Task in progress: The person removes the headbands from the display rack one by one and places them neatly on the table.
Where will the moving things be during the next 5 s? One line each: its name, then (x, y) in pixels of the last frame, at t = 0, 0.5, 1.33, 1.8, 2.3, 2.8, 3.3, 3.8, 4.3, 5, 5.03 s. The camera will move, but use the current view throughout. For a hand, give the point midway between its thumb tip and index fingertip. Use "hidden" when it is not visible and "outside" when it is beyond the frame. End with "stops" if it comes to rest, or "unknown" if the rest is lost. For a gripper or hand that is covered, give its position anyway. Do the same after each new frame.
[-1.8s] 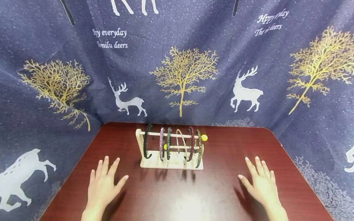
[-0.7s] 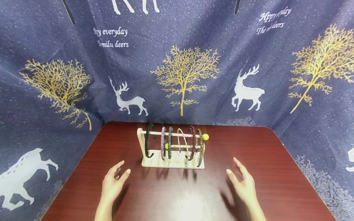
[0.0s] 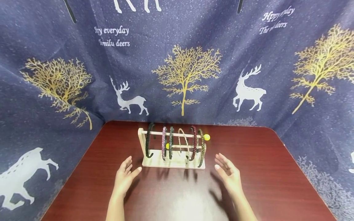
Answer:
olive-gold beaded headband: (202, 147) (202, 147) (202, 147) (203, 147) (205, 143) (215, 139) (225, 136) (228, 135) (226, 134) (218, 136) (218, 136)
left hand: (135, 163) (138, 161) (147, 158) stops
right hand: (218, 161) (210, 160) (202, 163) (202, 165) (205, 161) (213, 158) (223, 153) (227, 149) (224, 146) (218, 147) (217, 147)

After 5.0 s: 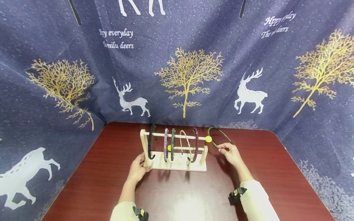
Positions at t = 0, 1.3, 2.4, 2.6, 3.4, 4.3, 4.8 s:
right hand: (219, 149) (216, 151) (217, 149) (214, 150) (202, 156) (196, 161) (199, 158)

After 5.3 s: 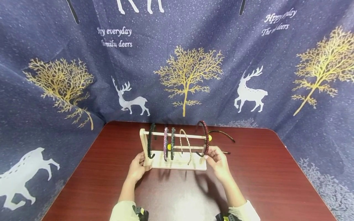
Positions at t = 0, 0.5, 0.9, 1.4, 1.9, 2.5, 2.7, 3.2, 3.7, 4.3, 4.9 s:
dark red beaded headband: (205, 139) (212, 136) (216, 135) (223, 133) (232, 136) (246, 139) (250, 139) (256, 140) (260, 141) (264, 140) (257, 141)
right hand: (205, 153) (212, 152) (219, 149) (225, 147) (233, 149) (244, 151) (247, 151) (254, 151) (257, 152) (261, 151) (256, 150)

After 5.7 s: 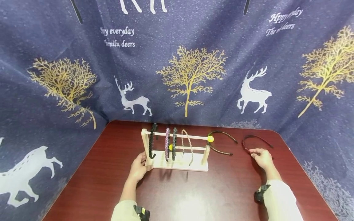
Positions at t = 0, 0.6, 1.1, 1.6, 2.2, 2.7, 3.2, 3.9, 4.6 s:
right hand: (252, 153) (254, 150) (256, 155) (250, 157) (243, 164) (228, 164) (211, 161) (194, 156) (192, 158)

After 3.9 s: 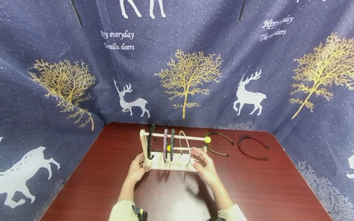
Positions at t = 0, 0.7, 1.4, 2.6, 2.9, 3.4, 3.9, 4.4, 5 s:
thin beige braided headband: (185, 147) (186, 146) (198, 138) (227, 145) (229, 150) (233, 158) (227, 164) (224, 167) (222, 168)
right hand: (192, 156) (189, 158) (200, 153) (226, 161) (227, 165) (231, 173) (231, 178) (225, 182) (221, 182)

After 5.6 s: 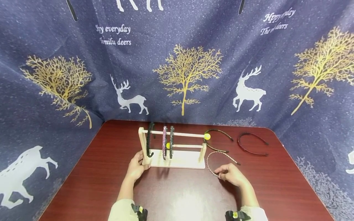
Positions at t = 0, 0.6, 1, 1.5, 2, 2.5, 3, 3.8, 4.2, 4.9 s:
gray-green sparkly headband: (171, 142) (171, 142) (171, 142) (171, 142) (171, 142) (171, 142) (175, 137) (191, 136) (203, 134) (221, 133)
right hand: (218, 176) (211, 166) (204, 162) (194, 159) (182, 155) (172, 154) (174, 151) (191, 150) (203, 147) (220, 147)

